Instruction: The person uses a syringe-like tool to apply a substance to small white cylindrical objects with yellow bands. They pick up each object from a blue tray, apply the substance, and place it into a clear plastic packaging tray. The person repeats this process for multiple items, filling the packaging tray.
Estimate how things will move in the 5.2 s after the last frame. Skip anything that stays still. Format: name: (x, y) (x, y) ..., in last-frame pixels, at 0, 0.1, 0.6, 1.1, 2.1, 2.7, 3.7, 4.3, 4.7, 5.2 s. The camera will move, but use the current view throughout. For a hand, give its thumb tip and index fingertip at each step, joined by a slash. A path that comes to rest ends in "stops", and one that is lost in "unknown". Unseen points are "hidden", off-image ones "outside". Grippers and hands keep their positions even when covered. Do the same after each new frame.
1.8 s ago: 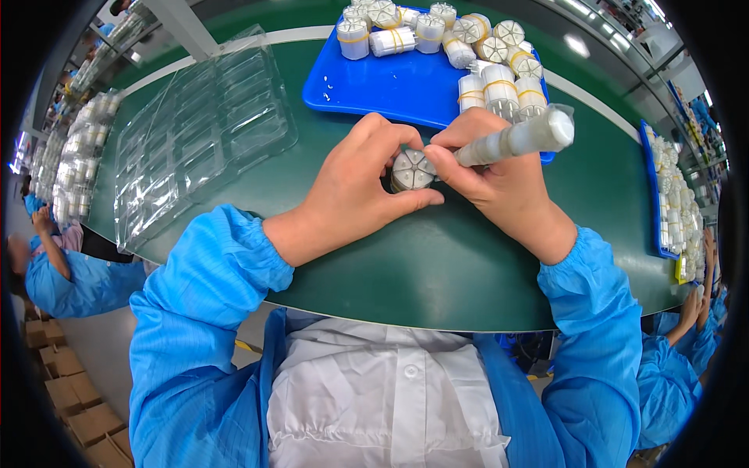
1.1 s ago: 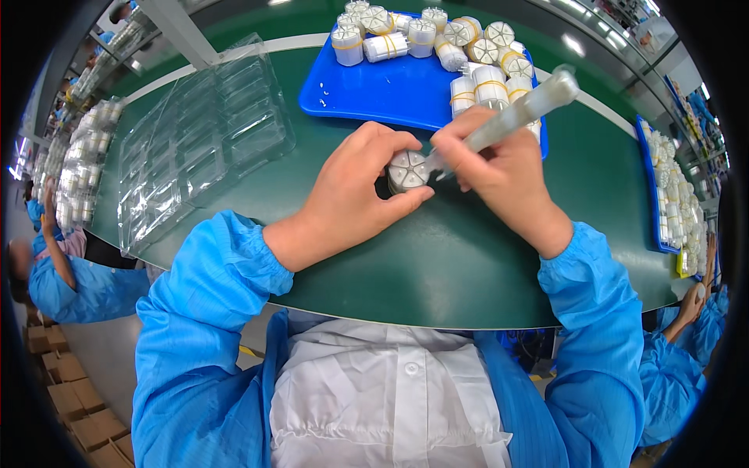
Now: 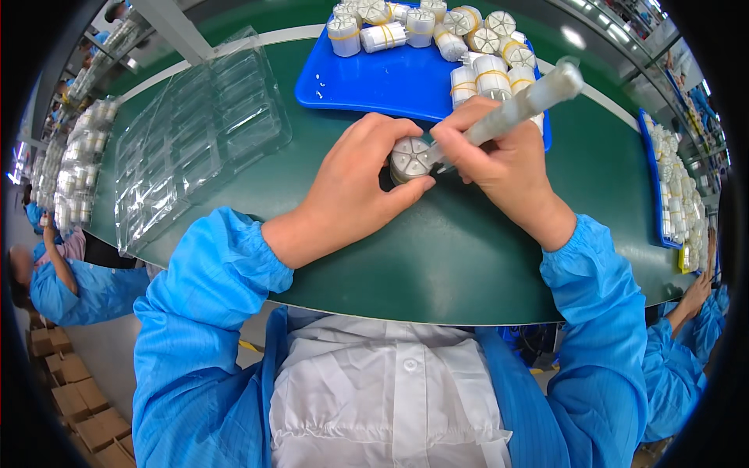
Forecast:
translucent syringe-like tool: (509, 115) (512, 110) (505, 114) (504, 163) (488, 150) (514, 119) (517, 127) (529, 118) (522, 131) (567, 151)
white cylindrical bundle with yellow band: (411, 160) (410, 161) (408, 159) (351, 104) (245, 155) stops
white cylindrical bundle with yellow band: (344, 36) (344, 36) (344, 36) (344, 36) (362, 55) (413, 172) (421, 170) (425, 167) (429, 171) (467, 202)
left hand: (414, 182)/(415, 121) (415, 184)/(414, 121) (415, 186)/(415, 133) (344, 131)/(344, 71) (379, 80)/(369, 41) (428, 196)/(424, 144) (421, 190)/(428, 137) (424, 187)/(425, 125) (423, 186)/(433, 133) (459, 224)/(467, 155)
right hand: (436, 135)/(444, 137) (440, 129)/(447, 132) (438, 132)/(442, 138) (446, 173)/(454, 172) (444, 172)/(448, 172) (441, 146)/(447, 146) (448, 145)/(452, 146) (459, 135)/(458, 136) (455, 149)/(459, 151) (497, 169)/(497, 169)

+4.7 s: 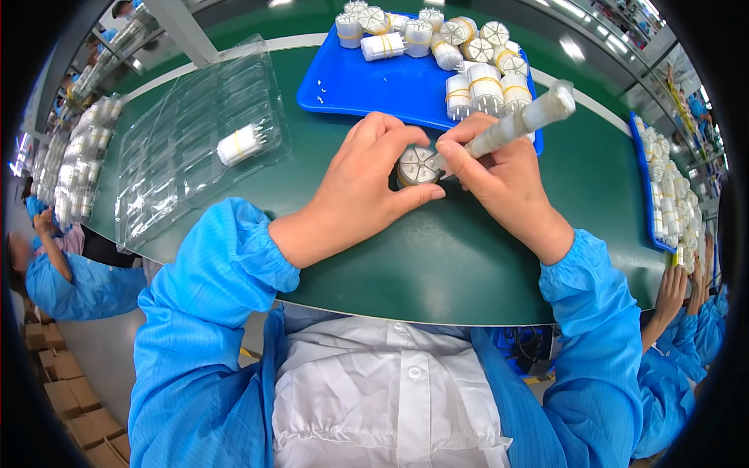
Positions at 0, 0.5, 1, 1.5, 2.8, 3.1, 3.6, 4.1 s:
translucent syringe-like tool: (506, 130) (547, 146) (534, 232) (524, 219) (633, 237) (639, 234) (644, 233) (636, 233)
white cylindrical bundle with yellow band: (418, 168) (451, 194) (177, 161) hidden (190, 225) stops
white cylindrical bundle with yellow band: (383, 46) (383, 46) (383, 46) (383, 46) (512, 266) (522, 276) stops
left hand: (413, 184)/(422, 134) (447, 219)/(453, 154) (190, 183)/(182, 125) (355, 48)/(348, 23) (513, 293)/(518, 236) (517, 294)/(533, 245) (511, 292)/(536, 226) (510, 288)/(533, 231)
right hand: (442, 148)/(446, 150) (480, 164)/(481, 166) (474, 244)/(483, 239) (467, 246)/(475, 236) (559, 261)/(558, 254) (571, 256)/(567, 248) (577, 252)/(573, 244) (573, 253)/(567, 244)

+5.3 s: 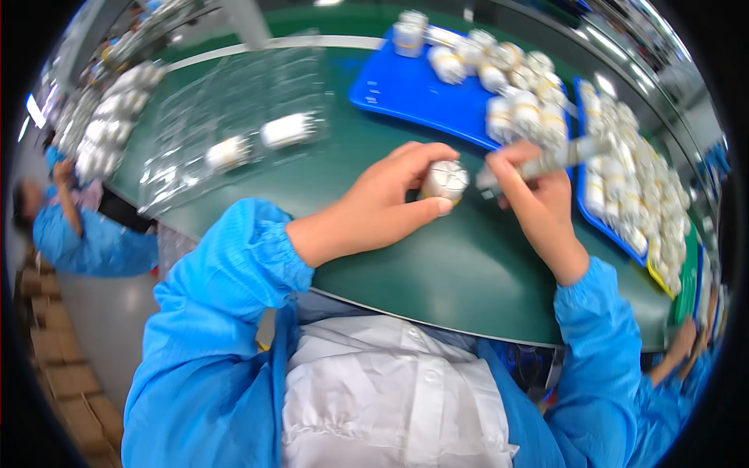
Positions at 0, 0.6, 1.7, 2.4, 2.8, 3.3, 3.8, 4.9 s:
translucent syringe-like tool: (544, 163) (510, 187) (555, 147) (546, 153) (541, 159) (541, 156) (541, 156) (510, 181)
white cylindrical bundle with yellow band: (444, 184) (200, 169) (190, 170) stops
white cylindrical bundle with yellow band: (407, 39) (407, 39) (446, 184) (450, 188) (454, 188) (456, 187) (459, 187) (160, 186)
left hand: (440, 207)/(452, 152) (183, 174)/(196, 134) (446, 205)/(461, 160) (454, 208)/(462, 155) (449, 206)/(463, 149) (446, 202)/(460, 146) (449, 203)/(462, 145) (162, 178)/(163, 146)
right hand: (490, 170)/(490, 172) (462, 201)/(465, 200) (510, 151)/(505, 156) (484, 164)/(484, 165) (483, 168)/(484, 166) (483, 169)/(484, 166) (484, 167)/(485, 166) (467, 189)/(471, 186)

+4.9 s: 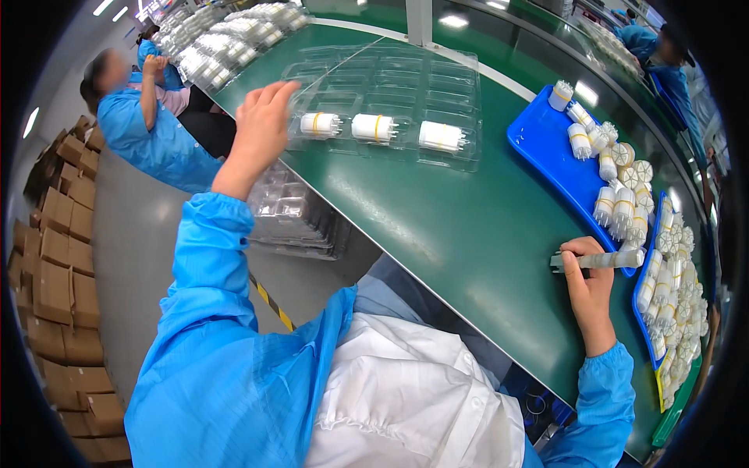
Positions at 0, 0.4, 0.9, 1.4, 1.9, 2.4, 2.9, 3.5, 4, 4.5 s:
translucent syringe-like tool: (598, 261) (597, 262) (573, 262) (643, 238) (629, 247) (631, 247) (634, 243) (630, 244) (631, 247) (594, 264)
white cylindrical bundle with yellow band: (561, 95) (561, 95) (555, 97) (560, 229) (556, 252) (563, 244) (567, 245) (566, 246) (570, 248) (523, 184)
left hand: (284, 115)/(301, 85) (273, 97)/(295, 71) (556, 91)/(566, 77) (562, 239)/(587, 210) (550, 266)/(581, 227) (553, 263)/(583, 216) (554, 258)/(586, 212) (552, 256)/(585, 209) (557, 267)/(585, 224) (514, 200)/(529, 167)
right hand: (564, 254)/(566, 253) (562, 256)/(563, 255) (546, 260)/(552, 258) (606, 228)/(599, 230) (584, 241)/(584, 242) (589, 237)/(591, 238) (594, 233)/(592, 235) (591, 234)/(590, 234) (592, 235)/(591, 237) (562, 255)/(565, 255)

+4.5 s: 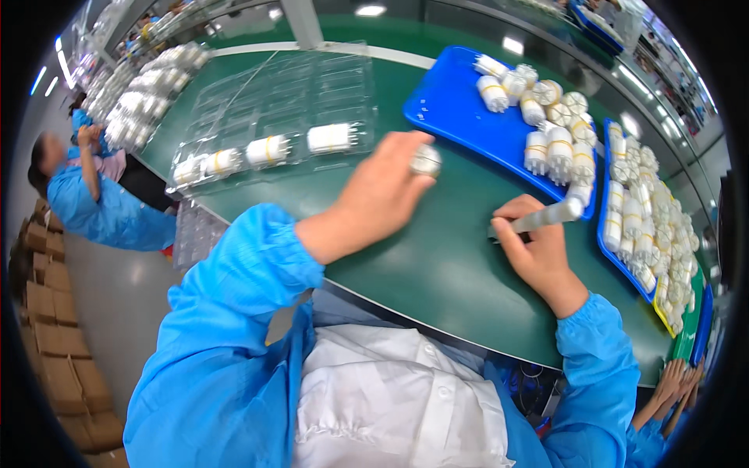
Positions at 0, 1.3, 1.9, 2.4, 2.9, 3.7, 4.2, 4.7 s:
translucent syringe-like tool: (537, 219) (491, 214) (602, 199) (589, 210) (598, 208) (588, 210) stops
white cylindrical bundle with yellow band: (493, 94) (488, 97) (506, 217) (510, 224) (514, 226) (515, 228) (515, 227) (521, 229)
left hand: (424, 179)/(429, 140) (482, 104)/(490, 99) (500, 239)/(517, 197) (506, 249)/(516, 204) (504, 243)/(523, 204) (506, 244)/(528, 197) stops
right hand: (497, 220)/(501, 218) (474, 232)/(489, 228) (560, 191)/(554, 193) (537, 210)/(540, 213) (547, 205)/(547, 207) (535, 211)/(537, 212) stops

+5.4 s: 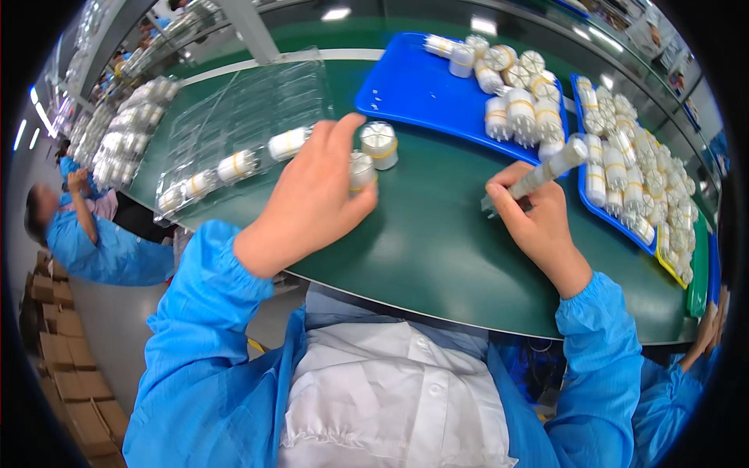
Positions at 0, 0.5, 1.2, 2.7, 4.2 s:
translucent syringe-like tool: (535, 178) (535, 182) (524, 189) (553, 186) (564, 181)
white cylindrical bundle with yellow band: (378, 144) (357, 105) hidden (308, 90) (308, 90)
white cylindrical bundle with yellow band: (358, 172) (328, 131) (302, 110) stops
white cylindrical bundle with yellow band: (440, 46) (440, 46) (440, 46) (469, 201) (479, 199)
left hand: (371, 180)/(363, 129) (345, 102)/(326, 79) (313, 70)/(306, 66) (472, 233)/(480, 187) (483, 225)/(491, 177)
right hand: (490, 189)/(496, 192) (493, 192)/(499, 193) (481, 202)/(488, 199) (502, 189)/(504, 186) (508, 181)/(512, 181)

